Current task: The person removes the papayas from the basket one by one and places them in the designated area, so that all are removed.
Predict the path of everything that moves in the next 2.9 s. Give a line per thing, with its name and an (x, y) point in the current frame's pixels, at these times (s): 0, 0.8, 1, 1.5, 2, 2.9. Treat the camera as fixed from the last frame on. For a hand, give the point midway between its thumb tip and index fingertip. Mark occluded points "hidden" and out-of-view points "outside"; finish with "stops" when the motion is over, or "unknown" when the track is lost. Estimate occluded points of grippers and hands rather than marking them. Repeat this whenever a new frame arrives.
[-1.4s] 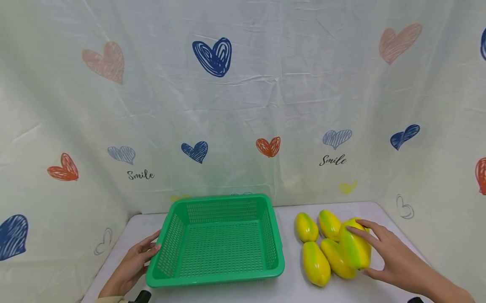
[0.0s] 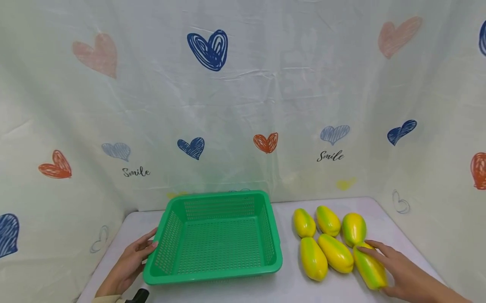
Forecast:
yellow-green papaya: (370, 266) (367, 265) (367, 263) (364, 259) (363, 256) (362, 254)
right hand: (369, 276) (365, 275) (365, 273) (362, 268) (360, 266) (359, 264)

